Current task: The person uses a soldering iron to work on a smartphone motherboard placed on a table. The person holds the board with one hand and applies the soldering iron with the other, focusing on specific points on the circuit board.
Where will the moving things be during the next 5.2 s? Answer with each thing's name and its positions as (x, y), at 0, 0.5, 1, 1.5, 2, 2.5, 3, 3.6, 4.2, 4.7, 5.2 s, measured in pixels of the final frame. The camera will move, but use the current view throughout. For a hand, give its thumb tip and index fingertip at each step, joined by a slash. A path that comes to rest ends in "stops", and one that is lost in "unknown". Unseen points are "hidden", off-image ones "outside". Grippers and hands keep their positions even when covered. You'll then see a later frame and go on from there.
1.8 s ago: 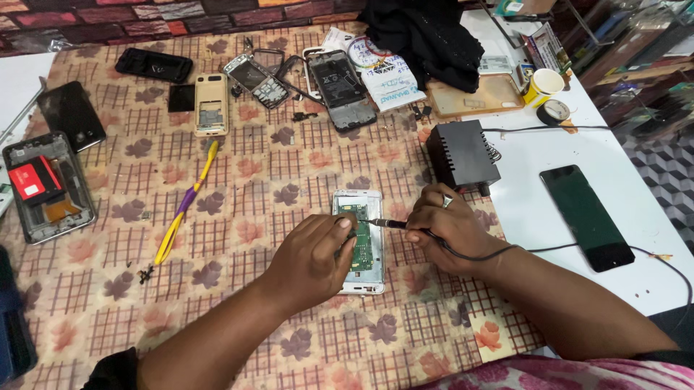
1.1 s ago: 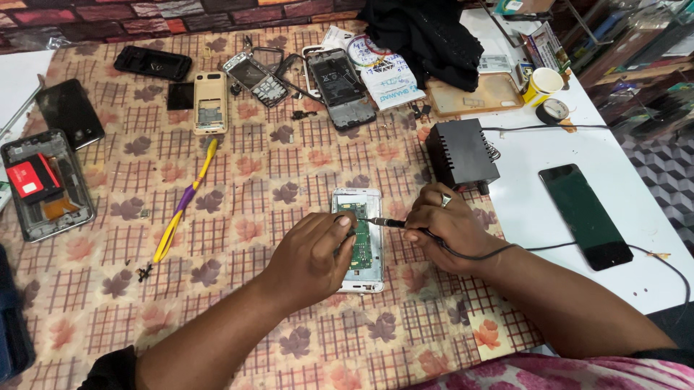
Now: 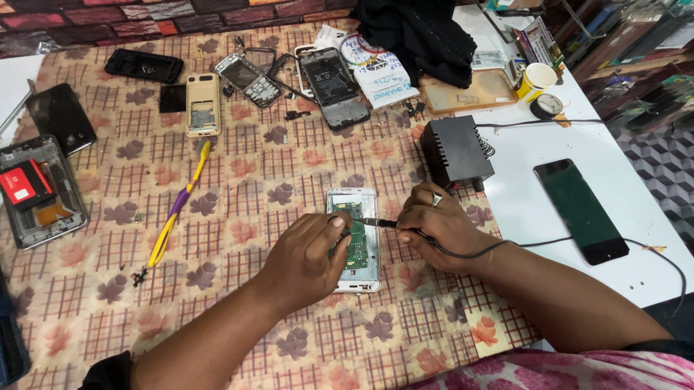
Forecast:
right hand: (398, 236)/(403, 225) (398, 238)/(398, 226) (393, 238)/(395, 224) (393, 240)/(393, 227) (395, 236)/(398, 225) (398, 237)/(402, 225) (401, 231)/(407, 221) (403, 222)/(409, 216) stops

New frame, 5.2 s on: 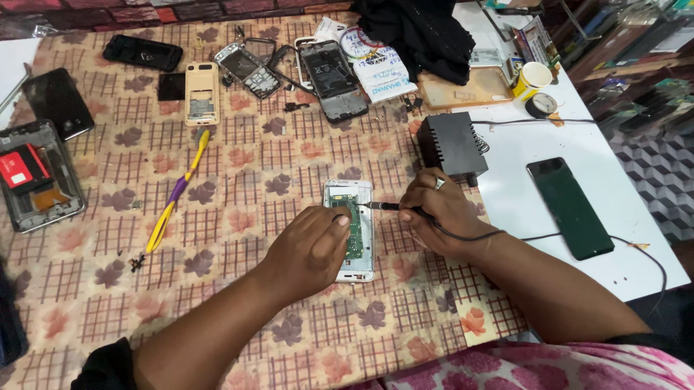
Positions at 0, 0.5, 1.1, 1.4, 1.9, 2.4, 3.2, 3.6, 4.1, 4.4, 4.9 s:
black corded soldering iron: (399, 206) (400, 204) (399, 207) (400, 206) (397, 209) (396, 209) (401, 203) (397, 204) (398, 202) (398, 202) (413, 187)
right hand: (401, 214)/(407, 209) (401, 210)/(405, 207) (399, 216)/(406, 209) (400, 214)/(407, 210) (400, 217)/(407, 211) (394, 224)/(404, 212) (405, 209)/(412, 197) (402, 220)/(398, 207) (414, 213)/(402, 196) (413, 194)/(409, 181) (431, 183)/(425, 177)

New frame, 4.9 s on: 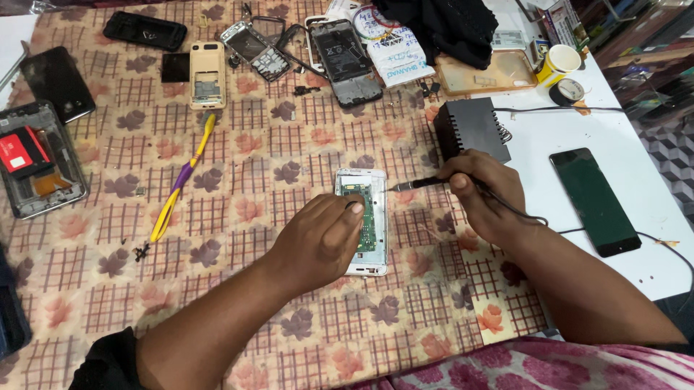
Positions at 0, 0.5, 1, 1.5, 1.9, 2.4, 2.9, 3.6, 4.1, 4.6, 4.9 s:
black corded soldering iron: (430, 181) (419, 189) (418, 188) (417, 189) (412, 212) (402, 225) (419, 188) (417, 189) (416, 191) (411, 211) (421, 196)
right hand: (451, 177)/(443, 170) (437, 187)/(435, 184) (435, 189)/(434, 182) (432, 191)/(431, 184) (414, 235)/(418, 217) (405, 256)/(410, 240) (439, 185)/(435, 181) (434, 189)/(430, 184) (433, 193)/(430, 186) (414, 229)/(415, 215) (434, 201)/(436, 193)

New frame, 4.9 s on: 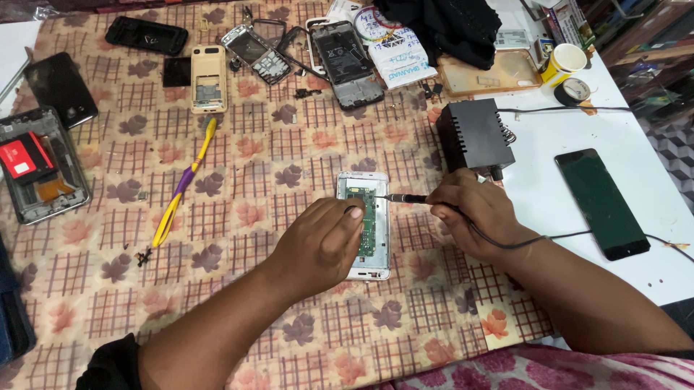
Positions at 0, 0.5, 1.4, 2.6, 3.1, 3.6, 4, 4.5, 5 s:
black corded soldering iron: (423, 199) (419, 202) (412, 214) (418, 203) (413, 210) (419, 202) stops
right hand: (436, 205)/(438, 197) (426, 211)/(430, 200) (418, 234)/(421, 218) (425, 211)/(426, 201) (420, 222)/(421, 209) (427, 211)/(427, 200) stops

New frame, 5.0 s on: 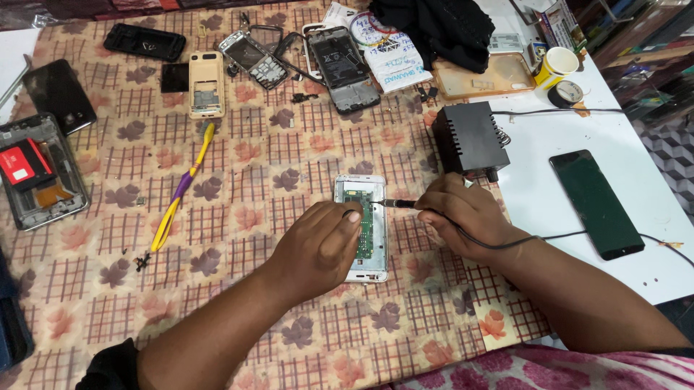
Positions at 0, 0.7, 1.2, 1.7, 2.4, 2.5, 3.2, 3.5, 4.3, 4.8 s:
right hand: (422, 212)/(423, 203) (420, 213)/(421, 203) (421, 213)/(422, 204) (421, 213)/(422, 204) (420, 214)/(422, 204) (419, 216)/(421, 204) (425, 211)/(426, 202) (423, 211)/(426, 202) (412, 228)/(419, 213) (411, 229)/(422, 210)

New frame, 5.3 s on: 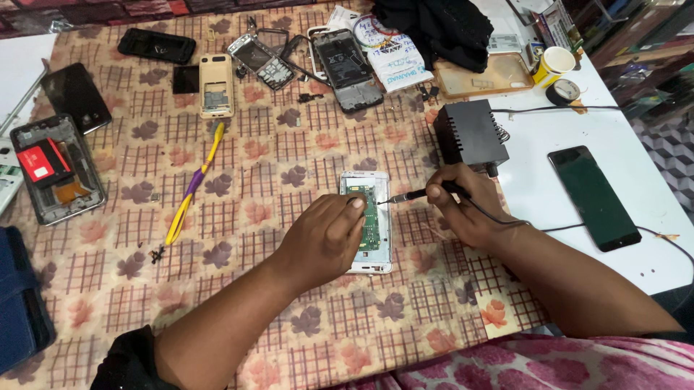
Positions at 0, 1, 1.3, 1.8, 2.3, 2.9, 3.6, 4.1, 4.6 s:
black corded soldering iron: (421, 193) (418, 194) (417, 194) (417, 194) (415, 196) (416, 198) (417, 199) (411, 205) (410, 204)
right hand: (433, 192)/(435, 184) (429, 192)/(434, 186) (428, 193)/(433, 186) (428, 193)/(433, 185) (425, 197)/(430, 189) (423, 200)/(430, 191) (421, 202)/(428, 193) (419, 208)/(423, 202) (419, 209)/(425, 198)

